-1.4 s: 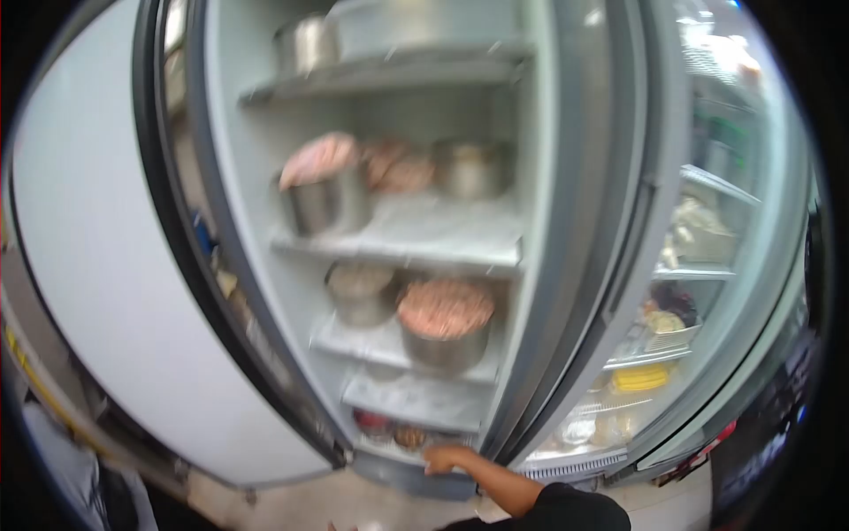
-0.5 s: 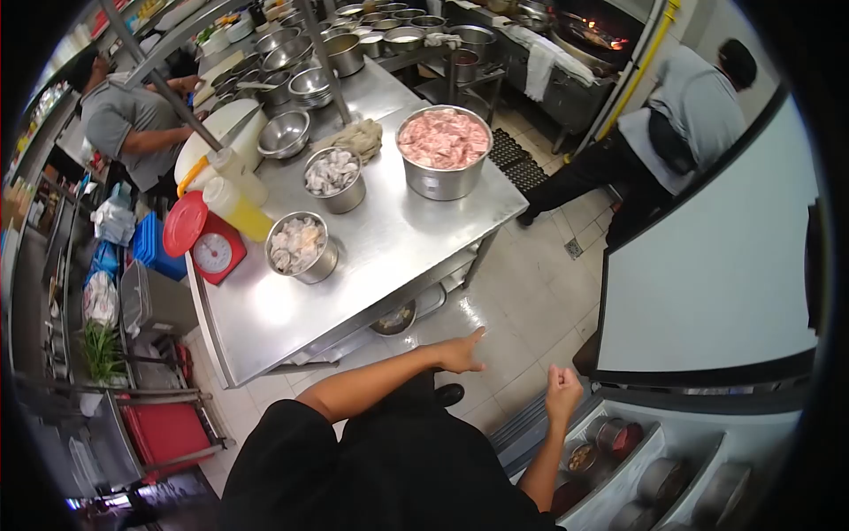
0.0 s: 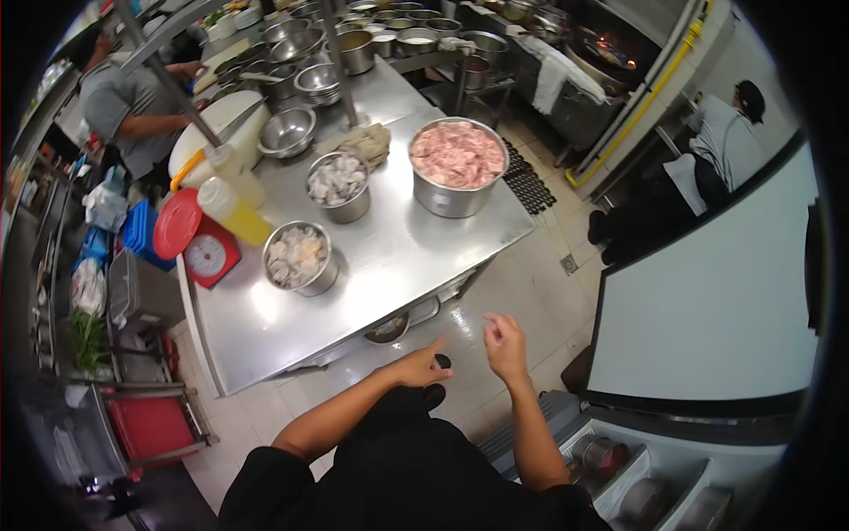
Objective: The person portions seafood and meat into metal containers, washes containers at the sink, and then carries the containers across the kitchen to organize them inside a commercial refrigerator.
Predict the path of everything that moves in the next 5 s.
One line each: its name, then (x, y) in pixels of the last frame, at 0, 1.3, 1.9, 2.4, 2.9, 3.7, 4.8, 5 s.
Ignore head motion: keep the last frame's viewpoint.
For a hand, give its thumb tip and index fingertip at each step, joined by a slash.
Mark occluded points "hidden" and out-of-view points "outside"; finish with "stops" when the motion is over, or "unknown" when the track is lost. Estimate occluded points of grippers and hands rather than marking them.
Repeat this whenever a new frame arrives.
large steel pot of pale white seafood: (698, 514) (698, 514) (698, 514) (703, 512) (706, 494) hidden hidden hidden
left hand: (450, 378)/(440, 337) (432, 336)/(435, 346) (610, 438)/(615, 436) (670, 479)/(672, 478) (710, 478)/(698, 486) unknown
right hand: (490, 327)/(490, 316) (451, 256)/(451, 252) (704, 496)/(709, 506) (716, 504)/(710, 521) (720, 498)/(711, 514) unknown

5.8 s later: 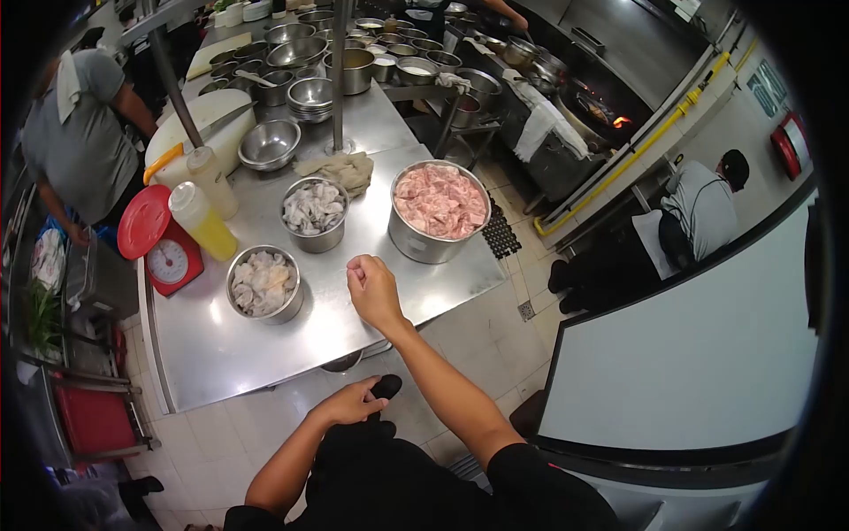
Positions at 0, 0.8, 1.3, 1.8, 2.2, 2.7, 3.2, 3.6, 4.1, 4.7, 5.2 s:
large steel pot of pink-red sliced meat: (438, 211) (483, 241) (522, 381) (672, 523) outside outside stops
small steel container of peeled shrimp: (264, 284) (264, 284) (264, 284) (264, 284) (264, 284) (264, 284) (278, 274) (301, 283) (572, 441) outside (611, 513)
small steel container of grey-white squid pieces: (314, 214) (314, 214) (314, 214) (314, 214) (314, 214) (314, 214) (334, 211) (435, 300) (513, 513) outside outside
left hand: (388, 405)/(380, 379) (431, 333)/(453, 343) (469, 392)/(489, 404) (653, 514)/(645, 526) (646, 527)/(643, 528) (389, 402)/(394, 373) (252, 288)/(252, 294) (263, 294)/(267, 300) (555, 424)/(547, 424) (589, 521)/(581, 517) (612, 505)/(603, 502)
right hand: (354, 274)/(353, 265) (463, 277)/(477, 282) (510, 423)/(526, 422) outside outside (473, 337)/(468, 329) (351, 218)/(360, 218) (450, 317)/(454, 315) (505, 526)/(505, 528) outside outside

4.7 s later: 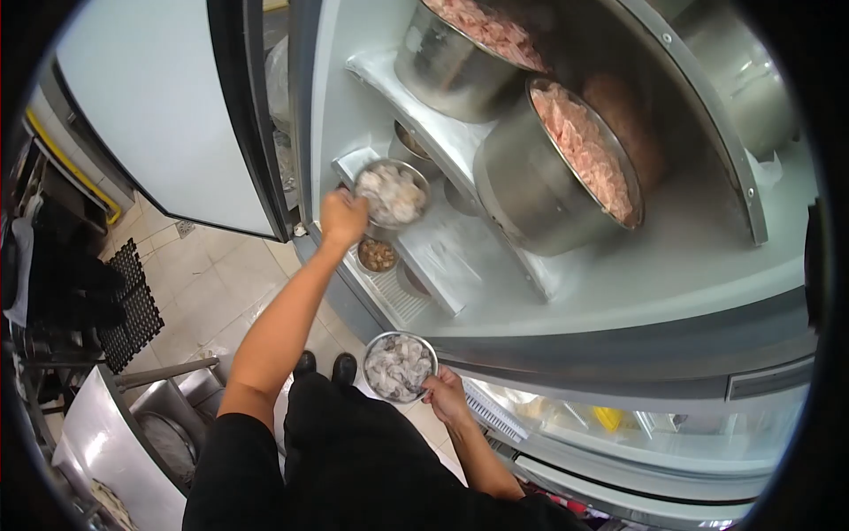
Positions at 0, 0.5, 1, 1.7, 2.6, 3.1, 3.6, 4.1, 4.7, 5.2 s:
small steel container of peeled shrimp: (390, 195) (354, 154) (339, 157) (344, 155) (359, 161) (368, 163) (359, 160) (359, 163) (363, 163) (372, 158)
small steel container of grey-white squid pieces: (401, 366) (398, 289) (415, 215) (421, 201) (485, 246) (441, 225) (429, 211) stops
left hand: (363, 199)/(357, 211) (348, 157)/(344, 169) (335, 182)/(335, 177) (335, 195)/(335, 179) (335, 168)/(335, 151) (337, 166)/(330, 154) (345, 190)/(324, 159) (309, 217)/(291, 197) (338, 196)/(324, 152) (351, 181)/(338, 160)
right hand: (421, 380)/(428, 378) (423, 321)/(427, 317) (429, 236)/(430, 239) (440, 221)/(432, 228) (494, 259)/(488, 257) (444, 246)/(443, 249) (442, 230)/(435, 238) (405, 254)/(391, 267) (401, 159)/(405, 147) (423, 156)/(430, 147)

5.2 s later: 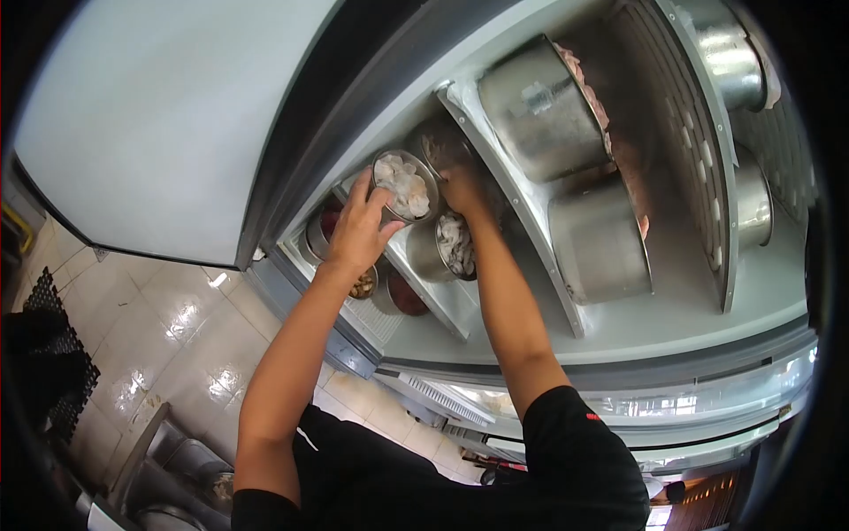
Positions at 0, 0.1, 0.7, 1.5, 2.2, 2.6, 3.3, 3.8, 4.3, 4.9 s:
refrigerator door, steel with white lining: (153, 133) (153, 133) (153, 133) (153, 133) (153, 133) hidden (340, 258) (560, 149) stops
left hand: (398, 224)/(387, 198) (395, 221)/(386, 190) (80, 299)/(90, 298) unknown
right hand: (439, 184)/(444, 174) (440, 186)/(446, 174) (376, 386)/(374, 373) (416, 425)/(422, 423) (652, 238)/(649, 235) (679, 328)/(686, 311) (370, 454)/(366, 442) (427, 415)/(423, 407) (314, 383)/(318, 382) (137, 100)/(136, 104)

